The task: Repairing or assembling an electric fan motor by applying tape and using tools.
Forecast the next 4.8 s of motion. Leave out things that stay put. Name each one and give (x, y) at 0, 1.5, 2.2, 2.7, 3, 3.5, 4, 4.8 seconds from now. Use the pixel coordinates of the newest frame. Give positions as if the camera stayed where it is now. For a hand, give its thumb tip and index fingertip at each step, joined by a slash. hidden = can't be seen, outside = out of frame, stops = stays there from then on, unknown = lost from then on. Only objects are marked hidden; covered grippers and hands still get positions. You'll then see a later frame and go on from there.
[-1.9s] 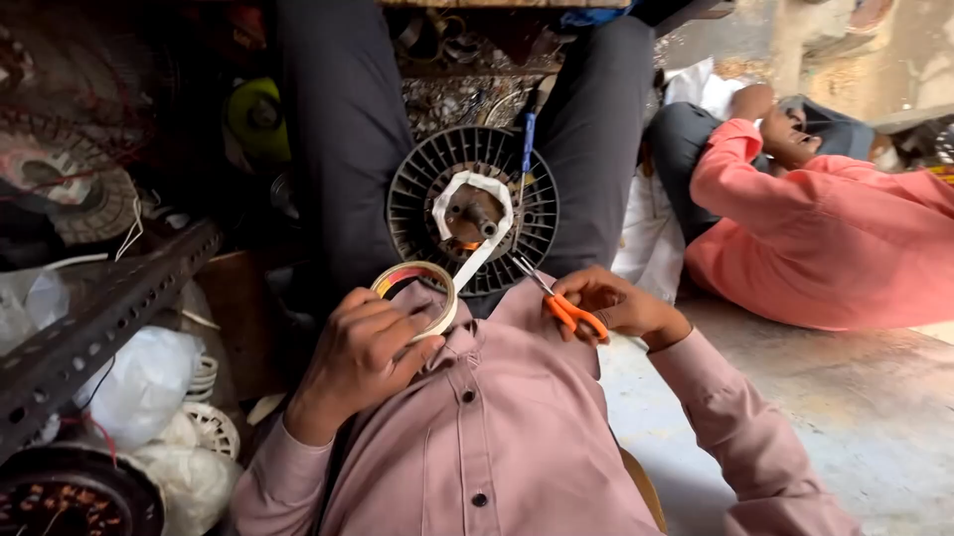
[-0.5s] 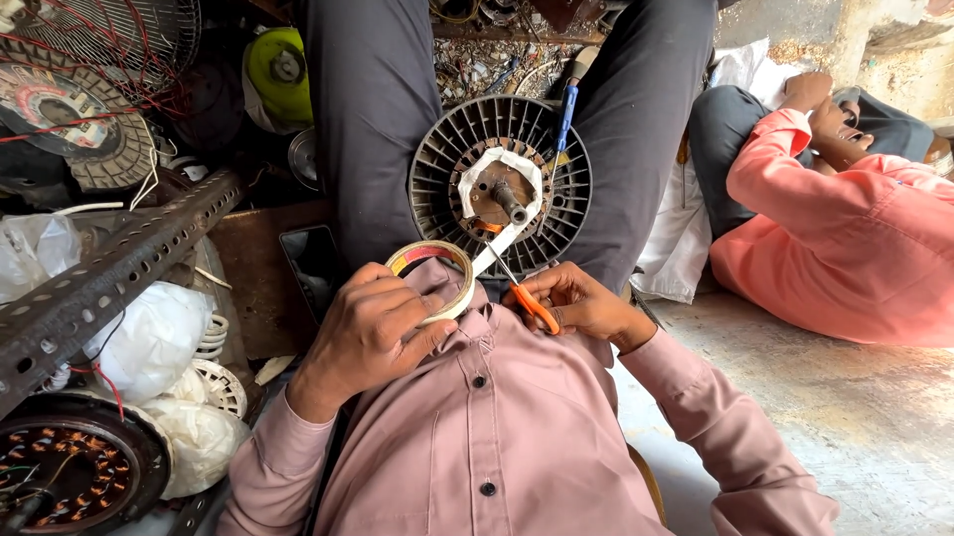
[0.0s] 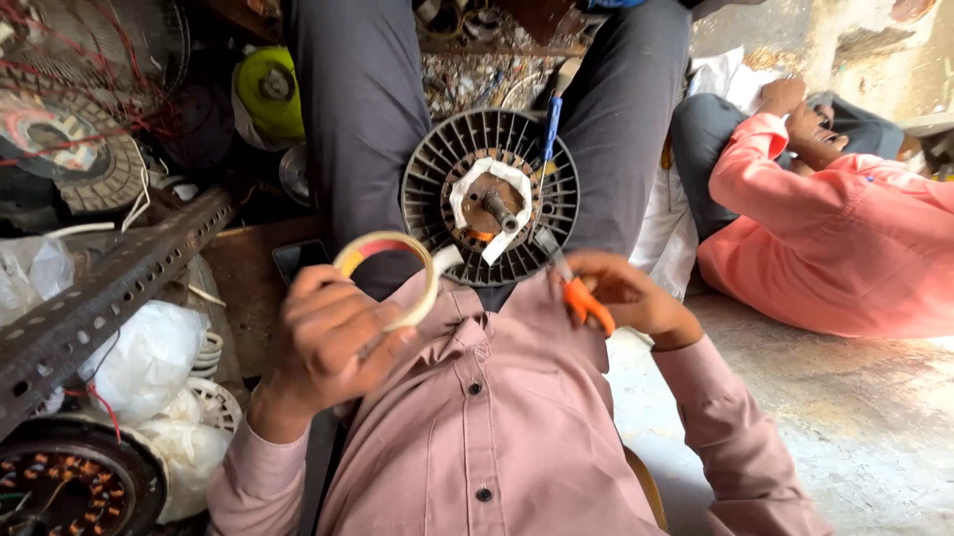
roll of white masking tape: (385, 281) (349, 227) stops
orange-handled scissors: (571, 283) (547, 229) stops
fan motor stator with metal shaft: (490, 203) (508, 226) (514, 203) (514, 203) (515, 203) (511, 211) (503, 225) (492, 209)
left hand: (415, 329)/(397, 318) (505, 225)/(512, 196) (534, 205)/(572, 185) (542, 205)/(591, 183) (541, 205)/(595, 178) (540, 209)/(586, 191) (545, 232)/(589, 220) (488, 263)/(501, 257)
right hand: (591, 336)/(558, 290) (559, 247)/(561, 221) (542, 243)/(550, 220) (536, 246)/(547, 230) (532, 248)/(543, 233) (530, 260)/(540, 244) (534, 277)/(538, 264) (537, 157)/(556, 110)

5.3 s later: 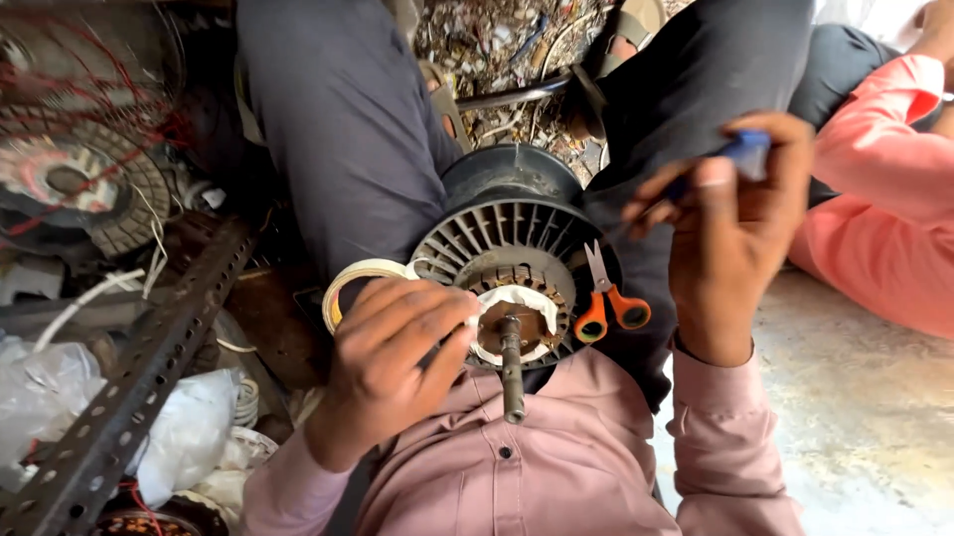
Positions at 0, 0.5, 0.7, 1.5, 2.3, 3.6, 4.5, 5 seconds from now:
blue-handled screwdriver: (686, 182) (697, 223) (692, 228) (706, 238) (595, 231) (574, 246) (590, 242) (631, 273)
fan motor stator with metal shaft: (511, 314) (478, 300) (478, 303) (471, 299) (466, 283) (471, 259) stops
left hand: (468, 322)/(470, 300) (475, 303)/(463, 260) (486, 309)/(479, 259) (504, 393)/(513, 376) (474, 297)/(469, 268) (484, 270)/(477, 247) (496, 263)/(494, 235) (495, 273)/(500, 239)
right hand: (687, 161)/(711, 138) (752, 235)/(721, 209) (666, 231)/(687, 223) (675, 244)/(696, 236) (553, 237)/(584, 217) (540, 245)/(555, 230) (548, 238)/(567, 228) (593, 257)/(628, 256)

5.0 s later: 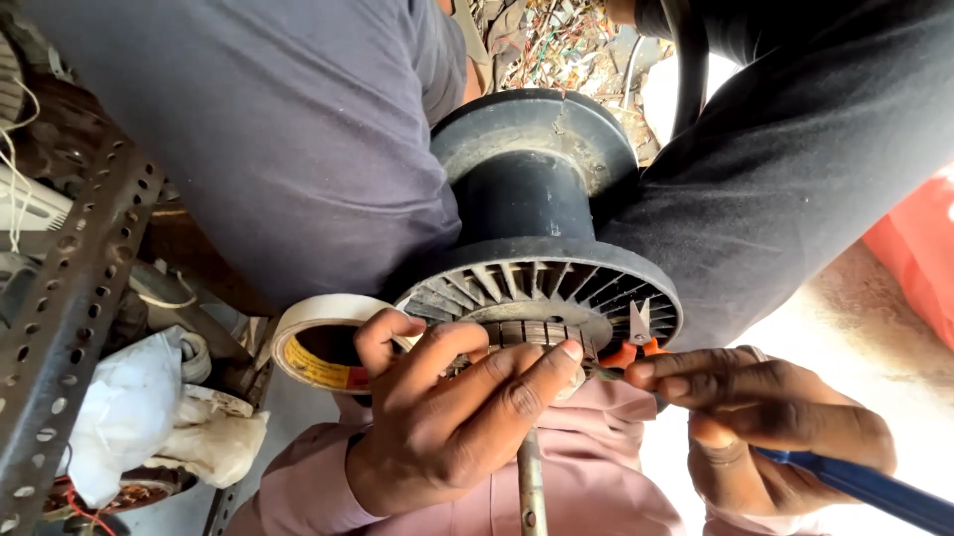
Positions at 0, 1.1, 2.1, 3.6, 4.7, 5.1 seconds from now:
blue-handled screwdriver: (756, 445) (720, 478) (728, 474) (715, 488) (705, 465) (709, 466)
fan motor stator with metal shaft: (528, 362) (531, 355) (536, 357) (552, 352) (565, 354) (561, 352)
left hand: (555, 378)/(575, 347) (556, 365)/(580, 338) (568, 381)/(576, 349) (565, 378)/(591, 363) (577, 375)/(601, 364) (572, 368)/(600, 362)
right hand: (714, 422)/(755, 409) (654, 443)/(660, 448) (707, 442)/(724, 447) (690, 444)/(712, 452) (667, 437)/(670, 451) (665, 440)/(666, 448)

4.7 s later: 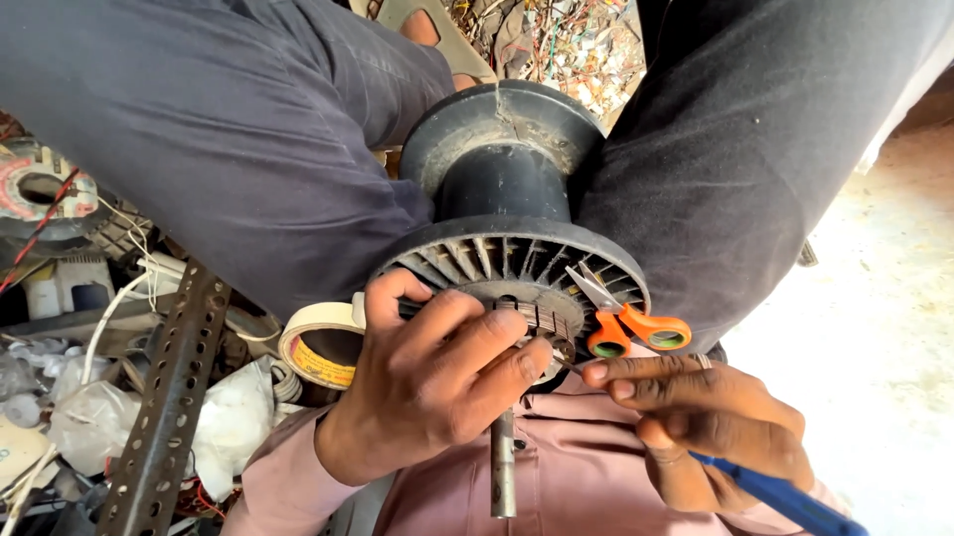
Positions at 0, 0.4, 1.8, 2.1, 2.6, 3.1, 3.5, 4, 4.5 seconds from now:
blue-handled screwdriver: (696, 453) (700, 453) (666, 396) (653, 386) (695, 372) (702, 419) (668, 467) (598, 487) (630, 422)
fan motor stator with metal shaft: (507, 342) (509, 341) (515, 372) (515, 378) (498, 400) (481, 409) (469, 443) (470, 434) (476, 423)
left hand: (525, 361)/(543, 349) (527, 356)/(548, 346) (536, 378)/(549, 360) (538, 389)/(551, 372) (508, 402)/(531, 390) (498, 412)/(534, 401) (473, 411)/(528, 437) (488, 396)/(512, 412) (486, 375)/(525, 407)
right hand: (642, 422)/(661, 439) (638, 425)/(655, 435) (631, 386)/(637, 382) (617, 389)/(631, 387) (658, 368)/(674, 360) (661, 401)/(690, 397) (650, 429)/(685, 427) (561, 422)/(574, 455) (605, 397)/(629, 403)

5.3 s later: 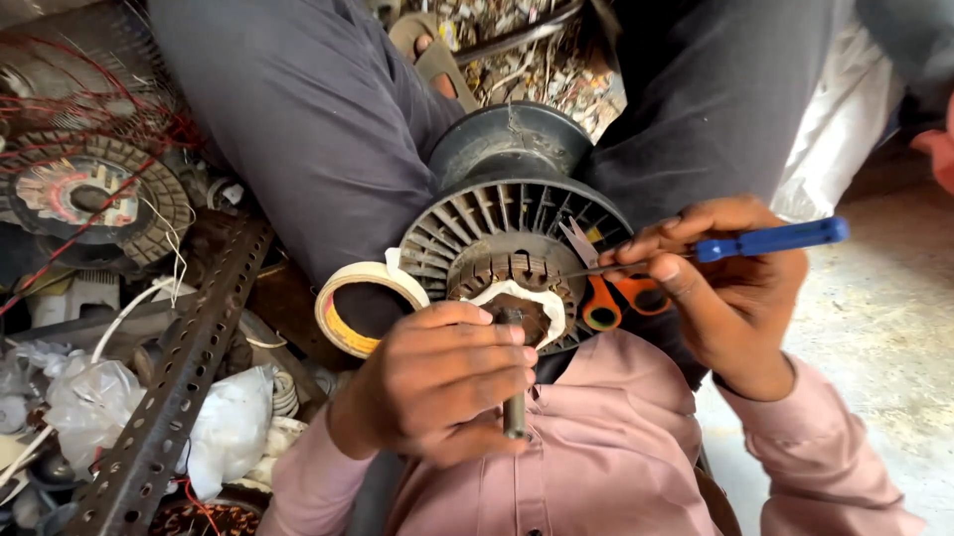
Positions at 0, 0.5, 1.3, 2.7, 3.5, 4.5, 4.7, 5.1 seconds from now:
blue-handled screwdriver: (693, 253) (681, 300) (656, 359) (663, 309) (612, 235) (665, 310) (668, 325) (684, 339)
fan motor stator with metal shaft: (508, 307) (510, 271) (506, 263) (516, 281) (520, 276) stops
left hand: (524, 389)/(524, 373) (530, 300)/(541, 278) (534, 290)/(547, 268) (527, 302)/(534, 279) (535, 300)/(540, 276) (540, 300)/(534, 281) (544, 297)/(536, 280) (550, 293)/(533, 278)
right hand: (667, 249)/(683, 225) (638, 309)/(642, 285) (622, 315)/(612, 330) (640, 300)/(653, 289) (591, 251)/(585, 250) (633, 303)/(636, 292) (640, 313)/(649, 295) (659, 321)/(657, 311)

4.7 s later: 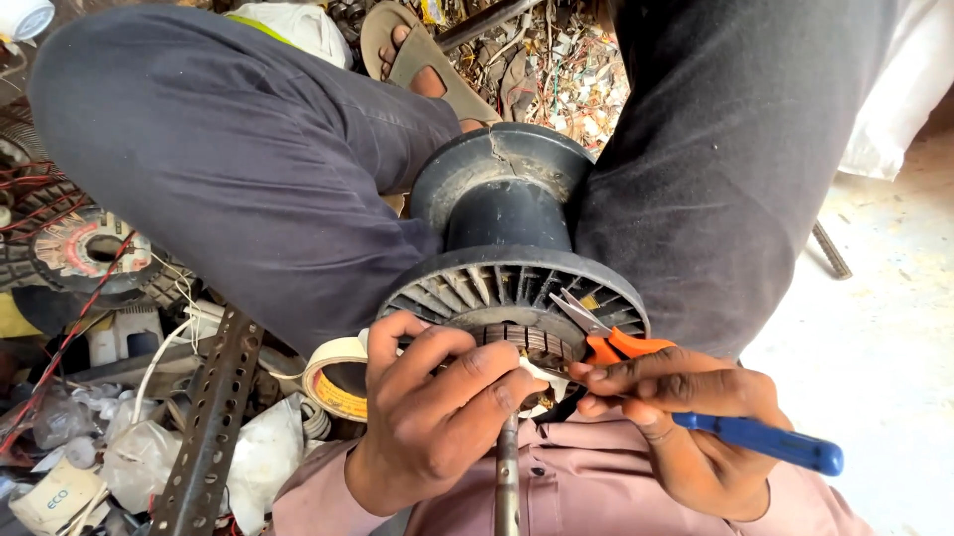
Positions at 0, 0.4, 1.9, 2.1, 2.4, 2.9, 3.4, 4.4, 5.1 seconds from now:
blue-handled screwdriver: (675, 417) (696, 427) (798, 435) (701, 457) (600, 442) (639, 445) (642, 442) (644, 374) (599, 313)
fan motor stator with metal shaft: (510, 369) (509, 370) (484, 393) (446, 420) (421, 429) (424, 399) (442, 379) (454, 360) (454, 361)
left hand: (534, 386)/(522, 373) (540, 384)/(518, 372) (498, 473)/(500, 464) (464, 477)/(461, 465) (432, 424)/(422, 418) (464, 393)/(435, 376) (457, 391)/(463, 379) (470, 375)/(469, 357) (459, 370)/(468, 358)
right hand: (644, 399)/(654, 377) (669, 402)/(666, 391) (742, 419)/(766, 409) (666, 439)/(703, 427) (566, 424)/(600, 418) (613, 417)/(641, 415) (608, 404)/(629, 392) (613, 361)/(632, 354) (573, 328)/(582, 322)

